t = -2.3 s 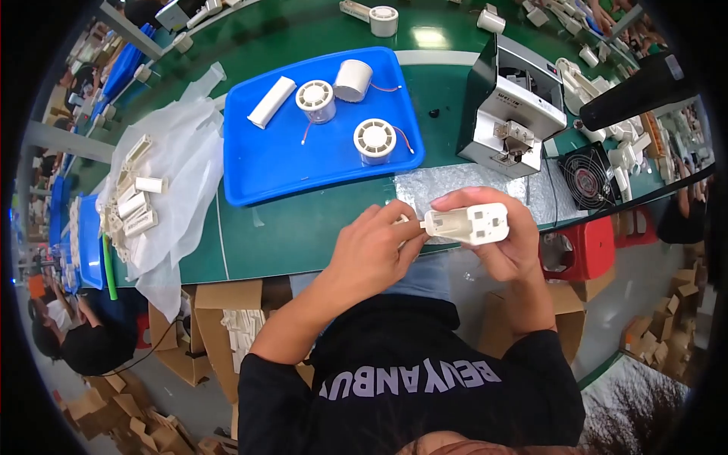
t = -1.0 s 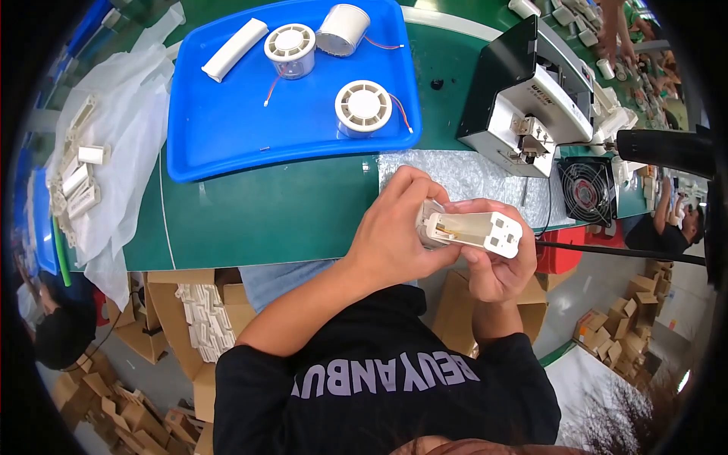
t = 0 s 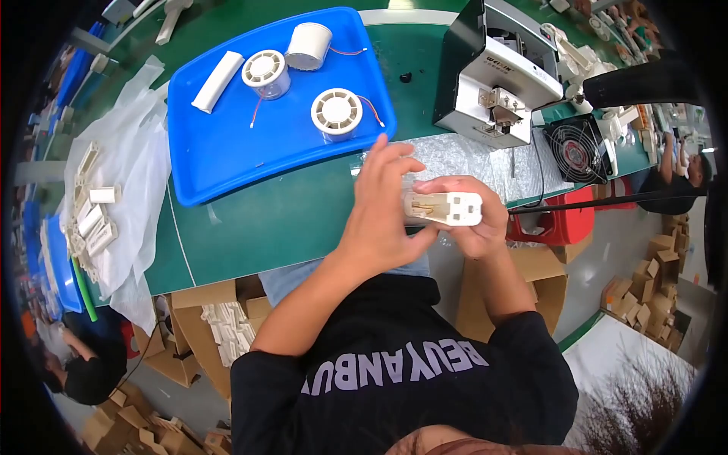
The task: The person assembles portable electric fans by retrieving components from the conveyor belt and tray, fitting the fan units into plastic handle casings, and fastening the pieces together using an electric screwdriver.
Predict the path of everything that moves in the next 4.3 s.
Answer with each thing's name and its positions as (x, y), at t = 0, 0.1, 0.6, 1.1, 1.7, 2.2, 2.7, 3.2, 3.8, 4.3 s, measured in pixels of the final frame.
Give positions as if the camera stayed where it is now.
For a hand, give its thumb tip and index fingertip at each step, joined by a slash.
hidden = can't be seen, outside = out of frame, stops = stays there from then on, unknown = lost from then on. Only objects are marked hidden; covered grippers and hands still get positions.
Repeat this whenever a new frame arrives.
white plastic handle casing: (446, 208) (450, 202) (489, 208) (488, 180) (473, 166) (460, 159) (455, 152) (474, 174) (476, 166) (470, 162)
white round fan unit: (407, 205) (389, 199) (445, 203) (429, 182) hidden hidden hidden hidden hidden hidden
black electric screwdriver: (639, 86) (639, 86) (639, 86) (677, 155) (655, 196) (614, 142) (610, 149) (672, 230) (661, 107) (652, 164)
left hand: (433, 216)/(420, 176) (425, 222)/(415, 187) (421, 197)/(423, 194) (418, 168)/(421, 170) (406, 157)/(416, 163) (406, 156)/(412, 166) (408, 157)/(413, 168) (407, 159)/(417, 161) stops
right hand: (440, 219)/(445, 183) (444, 219)/(450, 183) (468, 223)/(490, 180) unknown

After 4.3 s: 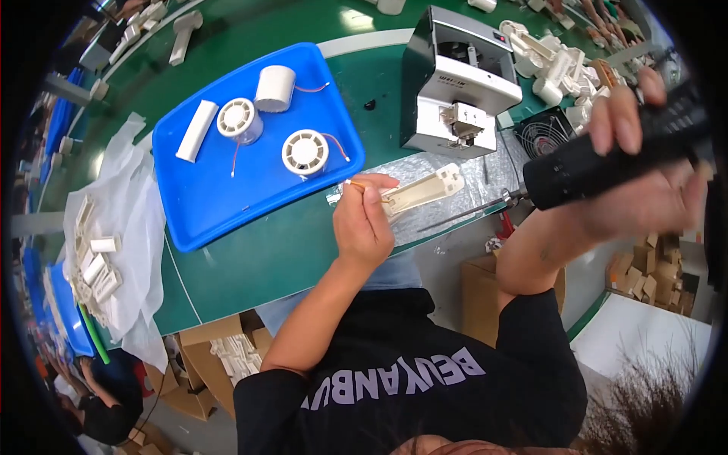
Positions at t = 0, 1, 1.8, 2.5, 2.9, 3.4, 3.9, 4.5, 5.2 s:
white plastic handle casing: (423, 190) (426, 197) (426, 197) (425, 197) (433, 193) (161, 49) (157, 71) stops
white round fan unit: hidden hidden hidden hidden hidden (188, 65) (174, 77) stops
black electric screwdriver: (614, 154) (593, 191) (592, 171) (541, 180) (608, 164) (586, 87) (583, 71) stops
white plastic handle casing: (197, 131) (197, 131) (197, 131) (197, 131) (197, 131) (197, 131) (200, 126) (419, 208) (432, 266)
white round fan unit: (240, 121) (240, 121) (240, 121) (240, 121) (240, 121) (240, 121) (233, 126) (224, 133) (320, 221)
left hand: (372, 186)/(385, 184) (379, 187)/(386, 191) (372, 189)/(381, 190) (375, 189)/(385, 192) (384, 187)/(389, 189) (162, 64)/(172, 69) (221, 156)/(187, 117) (236, 151)/(226, 109) (352, 232)/(307, 200)
right hand: (684, 151)/(644, 61) (684, 168)/(644, 84) (704, 215)/(660, 104) (631, 292)/(610, 167) (672, 229)/(633, 117) (609, 91)/(620, 68) (303, 172)/(314, 99) (423, 220)/(435, 180) (420, 287)/(458, 248)

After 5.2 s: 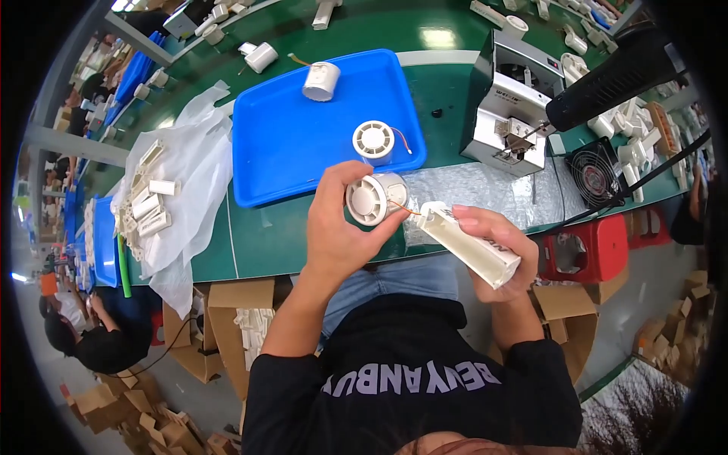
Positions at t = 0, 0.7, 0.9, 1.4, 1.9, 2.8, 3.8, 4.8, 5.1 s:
black electric screwdriver: (614, 82) (614, 82) (614, 82) (614, 82) (614, 82) (614, 82) (636, 166) (599, 177) (656, 131)
white plastic handle casing: (469, 246) (470, 221) (469, 212) (454, 202) (453, 200) (460, 196) (475, 203) (470, 198) (471, 195)
white round fan unit: (377, 198) (413, 215) (424, 212) (418, 210) (428, 212) (435, 215) hidden hidden (444, 214)
left hand: (403, 213)/(369, 174) (435, 233)/(420, 189) (446, 232)/(436, 191) (444, 231)/(433, 181) (455, 227)/(429, 177) (436, 201)/(435, 203) (429, 189)/(432, 194) stops
right hand: (455, 267)/(493, 227) (467, 233)/(492, 181) (469, 224)/(487, 167) (454, 219)/(451, 180) (449, 217)/(455, 178) (510, 202)/(539, 161) unknown

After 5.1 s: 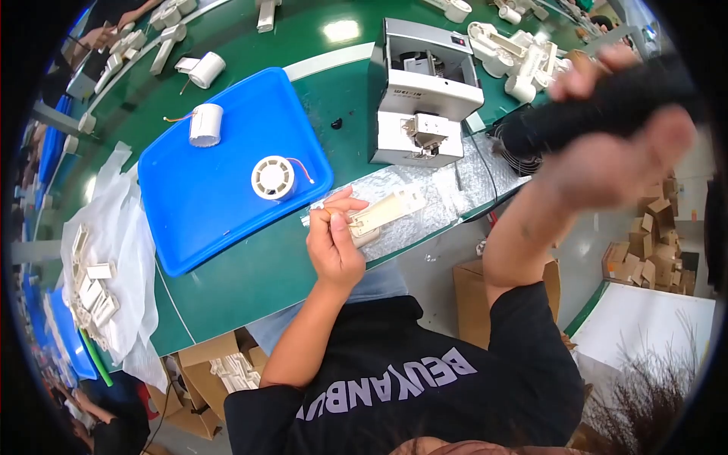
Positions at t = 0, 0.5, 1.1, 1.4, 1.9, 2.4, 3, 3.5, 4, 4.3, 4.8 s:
black electric screwdriver: (597, 108) (575, 142) (525, 171) (522, 193) (555, 63) (568, 192) (543, 167) (524, 165) (536, 190) (567, 170) (624, 148)
white plastic handle casing: (387, 212) (390, 214) (391, 218) (394, 222) (393, 215) (394, 217) (396, 221) (395, 218) (394, 219) (395, 214) (295, 261)
left hand: (340, 213)/(347, 218) (340, 214)/(347, 219) (343, 216)/(348, 219) (346, 215)/(354, 217) (345, 216)/(352, 218) (346, 218)/(352, 220) (343, 219)/(354, 216) (348, 216)/(354, 218) (347, 217)/(354, 217) (350, 214)/(357, 215) (240, 242)/(248, 246)
right hand: (687, 138)/(611, 43) (679, 156)/(615, 56) (652, 185)/(571, 85) (645, 225)/(569, 121) (634, 60)/(604, 17) (674, 188)/(601, 89) (636, 230)/(557, 124) (648, 270)/(551, 92) (620, 265)/(617, 98) (622, 236)/(545, 113) (671, 169)/(637, 96)

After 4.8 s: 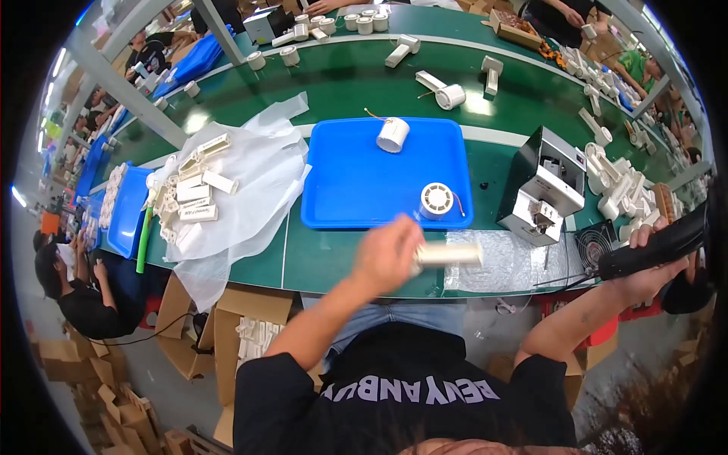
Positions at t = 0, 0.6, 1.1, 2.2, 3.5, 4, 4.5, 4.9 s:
black electric screwdriver: (654, 248) (610, 194) stops
white plastic handle casing: (448, 255) (332, 62) stops
white round fan unit: (392, 134) (392, 134) (369, 176) hidden hidden (374, 223) (373, 245) (366, 253)
white round fan unit: (436, 200) (436, 200) (426, 168) hidden hidden hidden hidden (434, 169)
left hand: (413, 225)/(413, 231) (380, 82)/(359, 72) (388, 182)/(361, 157) (328, 220)/(325, 215) (350, 226)/(365, 227) (370, 217)/(365, 213) (360, 236)/(367, 239) (354, 244)/(360, 242)
right hand: (681, 264)/(670, 216) (508, 210)/(540, 182) (422, 186)/(428, 143) (317, 245)/(291, 213) (317, 201)/(295, 176) (325, 157)/(309, 140) (346, 132)/(337, 113) (334, 154)/(332, 136)

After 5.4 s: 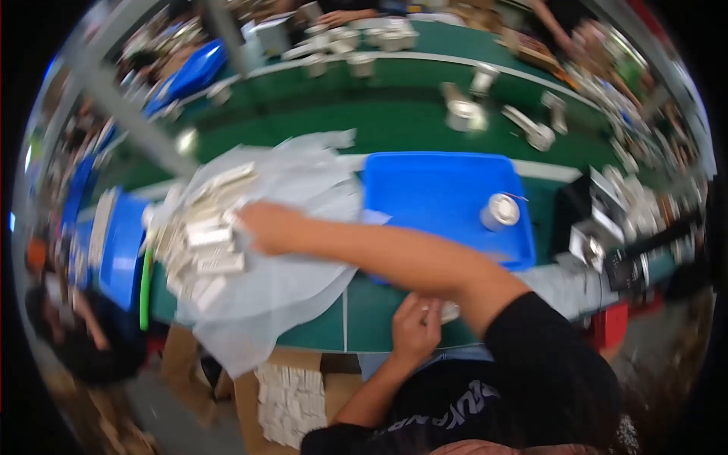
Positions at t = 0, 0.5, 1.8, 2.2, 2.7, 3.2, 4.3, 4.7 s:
white round fan unit: (447, 309) (451, 310) (500, 306) (505, 306) (512, 306) (517, 295) (526, 309) (530, 301)
white plastic handle casing: (237, 217) (436, 226) hidden (558, 279) (550, 271) (542, 288) (538, 310) (548, 296)
left hand: (438, 305)/(443, 303) (439, 299)/(448, 295) (513, 290)/(504, 291) (510, 287)/(507, 289) (523, 298)/(521, 293) (537, 311)/(527, 279) (528, 316)/(533, 305) (538, 292)/(539, 293)
right hand: (256, 241)/(241, 215) (432, 273)/(419, 233) (552, 274)/(545, 245) (543, 289)/(556, 268) (545, 288)/(547, 263) (536, 304)/(540, 278) (534, 317)/(543, 294) (571, 308)/(587, 287)

